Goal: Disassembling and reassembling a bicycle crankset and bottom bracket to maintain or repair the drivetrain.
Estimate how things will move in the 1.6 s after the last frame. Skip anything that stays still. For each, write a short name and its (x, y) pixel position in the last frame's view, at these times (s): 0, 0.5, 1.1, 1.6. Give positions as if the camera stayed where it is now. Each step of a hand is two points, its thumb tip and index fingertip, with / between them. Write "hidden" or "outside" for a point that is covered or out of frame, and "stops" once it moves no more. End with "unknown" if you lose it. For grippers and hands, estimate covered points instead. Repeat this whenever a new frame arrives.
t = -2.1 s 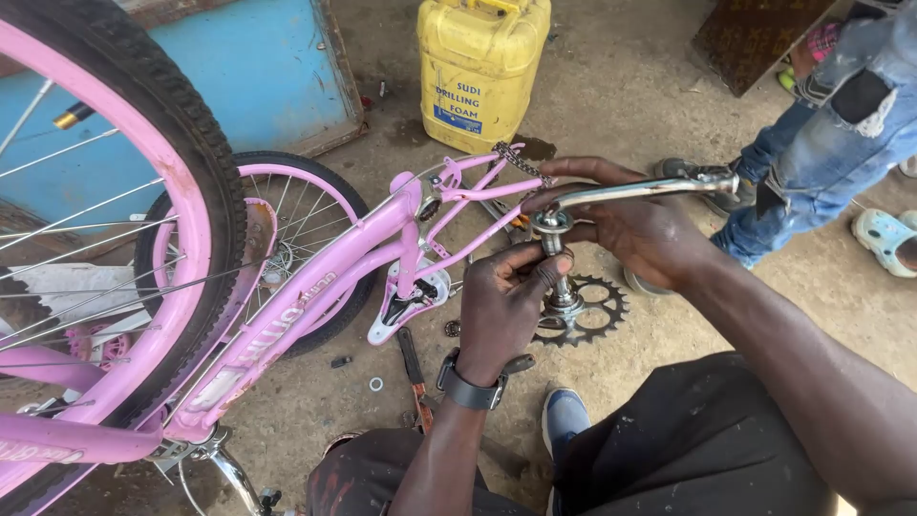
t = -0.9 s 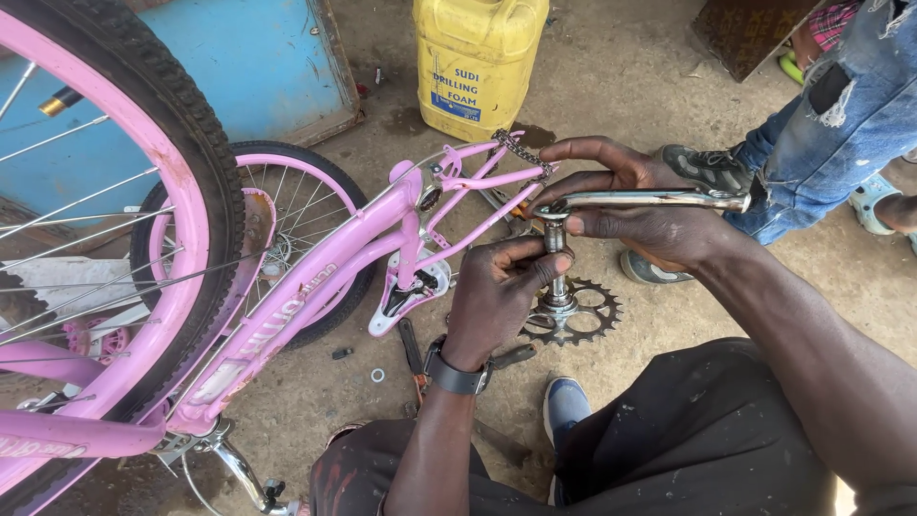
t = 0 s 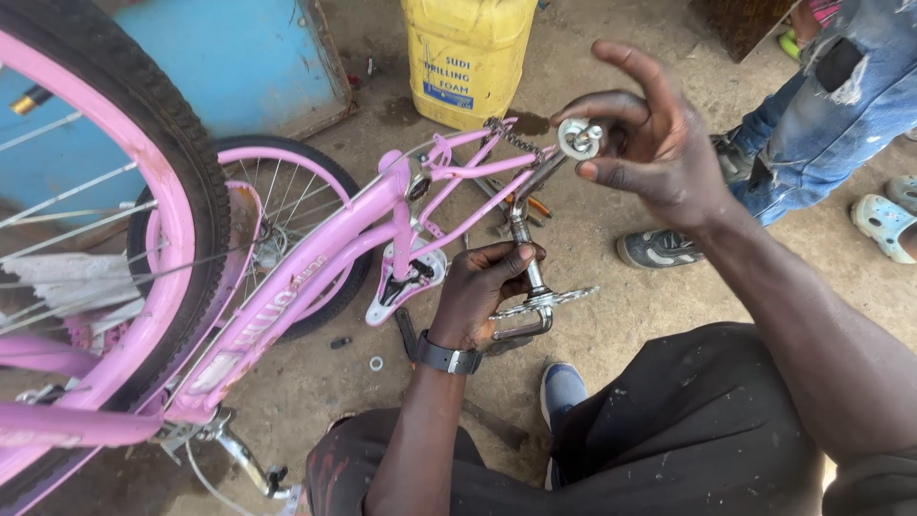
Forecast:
chrome one-piece crank with chainring: (524, 244) (463, 299) (398, 314) (406, 314)
silver bearing cone nut: (577, 139) (546, 199) (506, 311) (498, 301)
left hand: (526, 255)/(535, 252) (461, 296)/(470, 296) (392, 303)/(394, 302) (403, 306)/(402, 302)
right hand: (585, 174)/(603, 45) (560, 219)/(544, 137) (511, 321)/(503, 291) (504, 312)/(494, 283)

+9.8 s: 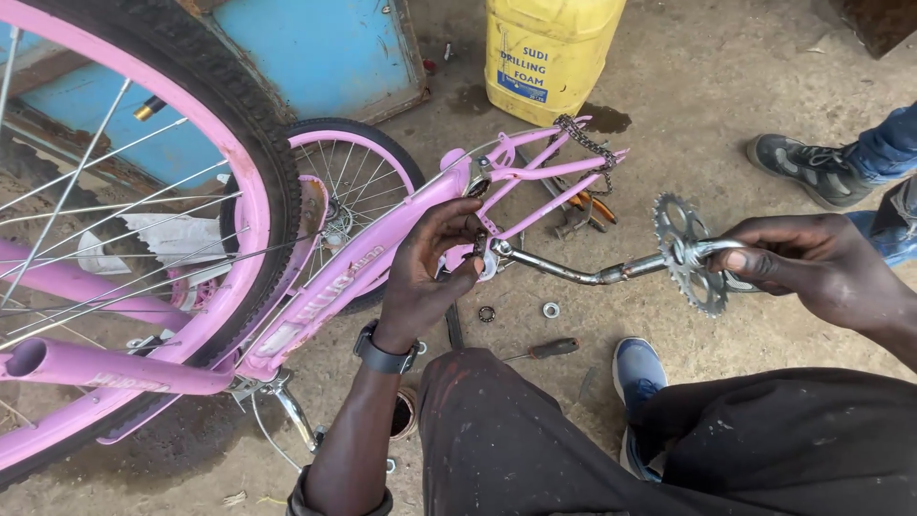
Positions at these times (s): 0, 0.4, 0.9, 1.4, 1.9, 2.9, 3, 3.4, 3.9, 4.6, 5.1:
chrome one-piece crank with chainring: (640, 267) (636, 265) (645, 246) (644, 231) (646, 227) (543, 56) (501, 76) (439, 90) (428, 109) (428, 109) (426, 152)
dark caged ball bearing ring: (480, 244) (527, 256) (602, 259) (674, 223) (717, 206) (527, 68) (502, 60) (443, 109) (432, 123) (433, 121) hidden
left hand: (486, 269)/(476, 203) (529, 286)/(519, 202) (599, 283)/(574, 206) (672, 253)/(621, 166) (732, 241)/(647, 155) (576, 30)/(573, 20) (543, 16)/outside (424, 153)/(400, 130) (418, 148)/(383, 144) (413, 140)/(387, 141) (408, 142)/(383, 140)
right hand: (731, 263)/(711, 261) (729, 252)/(708, 261) (753, 235)/(730, 248) (770, 220)/(744, 232) (758, 203)/(738, 225) (531, 53)/(537, 48) (506, 34)/(495, 31) (436, 53)/(430, 52) (421, 82)/(420, 79) (419, 94)/(412, 88) (406, 129)/(405, 133)

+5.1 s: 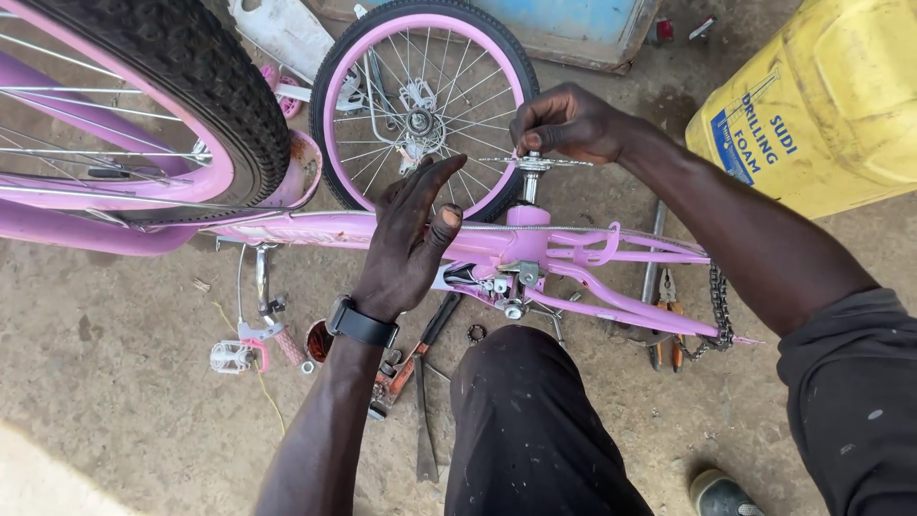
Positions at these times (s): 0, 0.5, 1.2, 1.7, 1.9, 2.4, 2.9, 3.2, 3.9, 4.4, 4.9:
chrome one-piece crank with chainring: (530, 186) (529, 212) (531, 230) (490, 294) (504, 290) (493, 297) (498, 298) (493, 296) (493, 290) (490, 299) (488, 311)
dark caged ball bearing ring: (477, 333) (477, 333) (477, 333) (477, 333) (477, 333) (476, 343) (482, 335) (476, 365) (365, 369) (412, 368) (452, 362)
left hand: (453, 214)/(463, 161) (455, 209)/(468, 159) (499, 187)/(511, 160) (504, 263)/(518, 225) (509, 250)/(498, 232) (504, 253)/(499, 229) (511, 249)/(513, 225) (497, 259)/(515, 217) (492, 262)/(514, 222) stops
right hand: (529, 144)/(526, 145) (525, 183)/(520, 192) (528, 192)/(520, 174) unknown

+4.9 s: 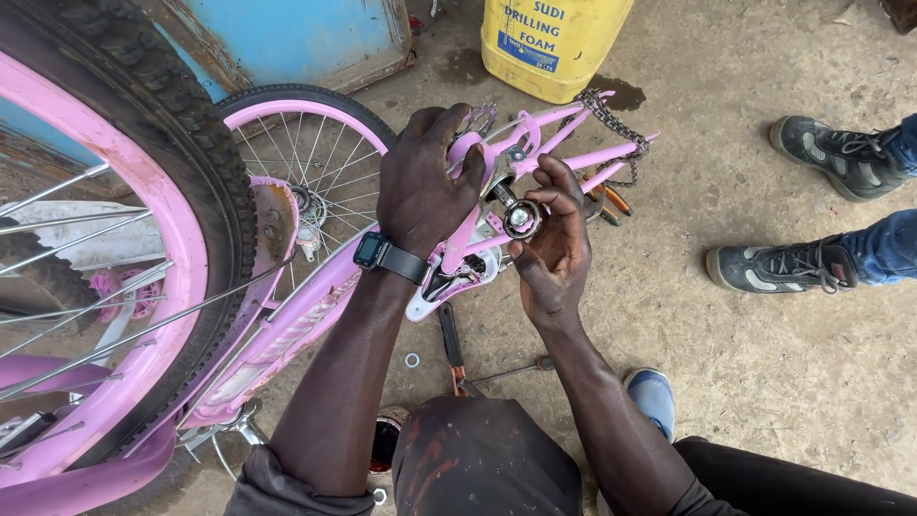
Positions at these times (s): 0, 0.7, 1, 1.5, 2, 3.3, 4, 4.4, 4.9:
silver bearing cone nut: (554, 306) (554, 306) (554, 306) (554, 306) (554, 306) (538, 228) (505, 225) (511, 208) (524, 191)
dark caged ball bearing ring: (521, 219) (506, 206) (507, 195) (510, 194) (500, 183) stops
left hand: (475, 152)/(467, 112) (467, 149)/(462, 109) (445, 141)/(464, 112) (440, 136)/(461, 113) (435, 144)/(460, 114) (436, 144)/(454, 110) (436, 148)/(453, 113) (440, 148)/(461, 114) (449, 145)/(479, 107)
right hand: (503, 242)/(527, 196) (487, 226)/(533, 194) (493, 221)/(526, 193) (496, 217)/(525, 182) (504, 243)/(555, 203) (527, 261)/(601, 181) (493, 240)/(525, 177) (502, 229)/(538, 189) (514, 221)/(542, 180)

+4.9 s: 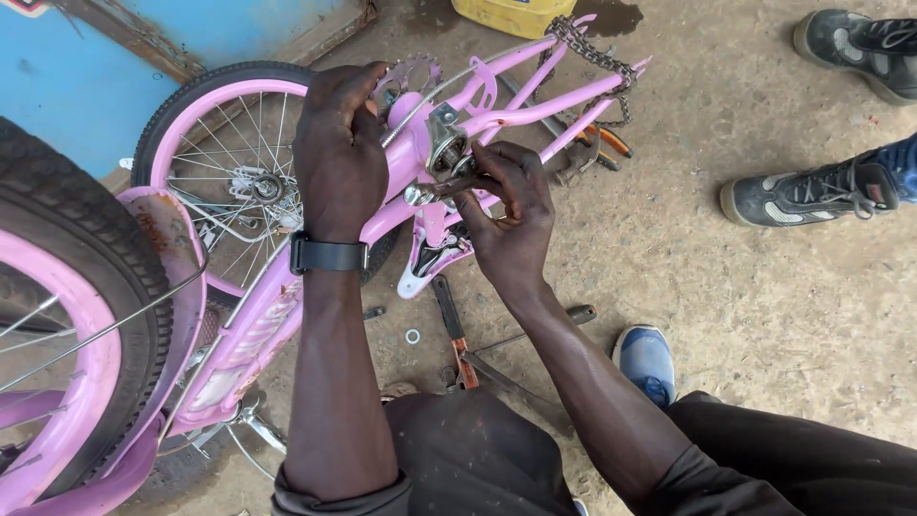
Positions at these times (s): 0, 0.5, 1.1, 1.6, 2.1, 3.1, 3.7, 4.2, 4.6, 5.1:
left hand: (363, 120)/(387, 70) (370, 95)/(393, 50) (368, 90)/(391, 50) (372, 94)/(394, 51) (373, 95)/(395, 50) (365, 108)/(376, 62) (369, 114)/(383, 63) (366, 111)/(380, 64) (374, 99)/(399, 57) (372, 92)/(398, 55)
right hand: (456, 197)/(477, 147) (454, 176)/(481, 132) (451, 177)/(485, 122) (448, 184)/(486, 140) (449, 192)/(483, 159) (437, 202)/(484, 145) (442, 192)/(459, 174) (452, 187)/(475, 150) (455, 171)/(487, 134) (453, 167)/(484, 131)

